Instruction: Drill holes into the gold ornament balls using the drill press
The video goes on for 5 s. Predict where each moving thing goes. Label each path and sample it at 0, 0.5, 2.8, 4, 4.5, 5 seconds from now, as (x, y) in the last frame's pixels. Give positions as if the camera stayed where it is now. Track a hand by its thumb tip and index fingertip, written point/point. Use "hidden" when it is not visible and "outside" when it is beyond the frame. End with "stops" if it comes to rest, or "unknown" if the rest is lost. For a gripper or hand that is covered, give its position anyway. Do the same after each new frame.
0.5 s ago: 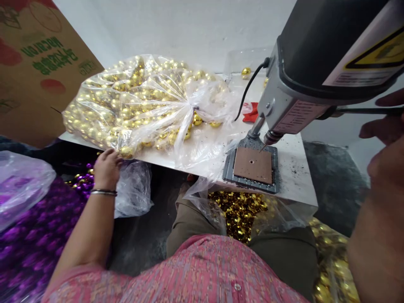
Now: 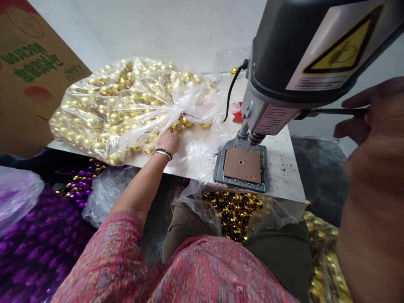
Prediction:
drill press lever with red knob: hidden (344, 112) (358, 84) (319, 137) (357, 97) (357, 101)
gold ornament ball: (176, 126) (196, 142) (245, 157) (245, 157) (253, 187) hidden
left hand: (174, 138)/(178, 129) (198, 144)/(200, 135) (248, 166)/(244, 152) (249, 167)/(245, 154) (253, 201)/(253, 177) unknown

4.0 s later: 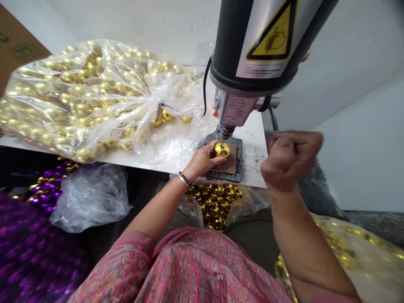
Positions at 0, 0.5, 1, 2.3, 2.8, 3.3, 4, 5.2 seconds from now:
drill press lever with red knob: (275, 128) (301, 91) (301, 95) hidden hidden (301, 72) (284, 111) hidden
gold ornament ball: (222, 151) (227, 179) hidden hidden hidden hidden hidden hidden
gold ornament ball: hidden hidden hidden (209, 150) (214, 151) (219, 150) stops
left hand: (225, 160)/(222, 148) (227, 192)/(228, 169) unknown
right hand: (288, 135)/(276, 135) (351, 35)/(319, 74) (335, 60)/(305, 87) unknown

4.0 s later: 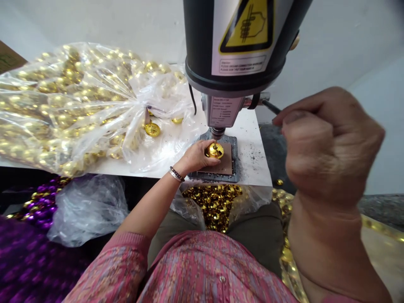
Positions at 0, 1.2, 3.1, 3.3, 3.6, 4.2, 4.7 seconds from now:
drill press lever with red knob: (275, 109) hidden hidden hidden hidden (292, 79) (275, 120)
gold ornament ball: (152, 130) (152, 130) (205, 151) (208, 150) (213, 150) (215, 151) (216, 151)
left hand: (217, 161)/(218, 145) (217, 162)/(217, 148) (208, 158)/(205, 144) (210, 158)/(210, 143) (212, 158)/(214, 146) (217, 160)/(218, 148) (216, 160)/(217, 150)

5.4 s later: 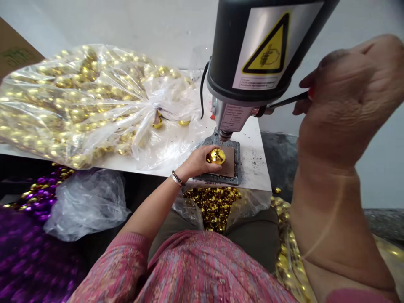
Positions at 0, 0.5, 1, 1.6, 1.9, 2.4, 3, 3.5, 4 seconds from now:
drill press lever with red knob: (295, 98) (295, 98) (297, 98) (295, 99) (296, 78) (295, 77) (294, 77) (288, 123) (278, 130)
gold ornament ball: (184, 123) (184, 123) (184, 117) (195, 151) (203, 152) (210, 151) (219, 153) stops
left hand: (218, 167)/(221, 151) (192, 147)/(196, 142) (193, 121)/(189, 116) (192, 141)/(197, 142) (197, 143)/(201, 143) (215, 155)/(211, 146) (222, 162)/(219, 145) (222, 162)/(220, 146) (223, 162)/(222, 149)
right hand: (346, 51)/(330, 82) (340, 55)/(320, 84) (323, 67)/(306, 93) (322, 61)/(315, 91) (328, 13)/(315, 49) unknown

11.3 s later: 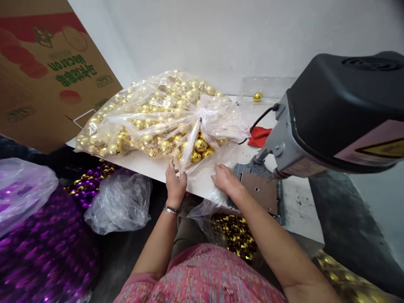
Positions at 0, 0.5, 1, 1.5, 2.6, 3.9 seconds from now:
drill press lever with red knob: hidden outside outside outside outside (392, 171)
gold ornament ball: hidden hidden (201, 159) (235, 188) (258, 183) (260, 184)
left hand: (183, 171)/(173, 157) (203, 150)/(203, 140) (211, 168)/(201, 148) (239, 183)/(233, 175) (260, 191)/(256, 176) (263, 193)/(260, 179)
right hand: (208, 179)/(214, 171) (214, 197)/(215, 186) (237, 213)/(229, 207) (287, 237)/(273, 225) (316, 256)/(302, 245) outside

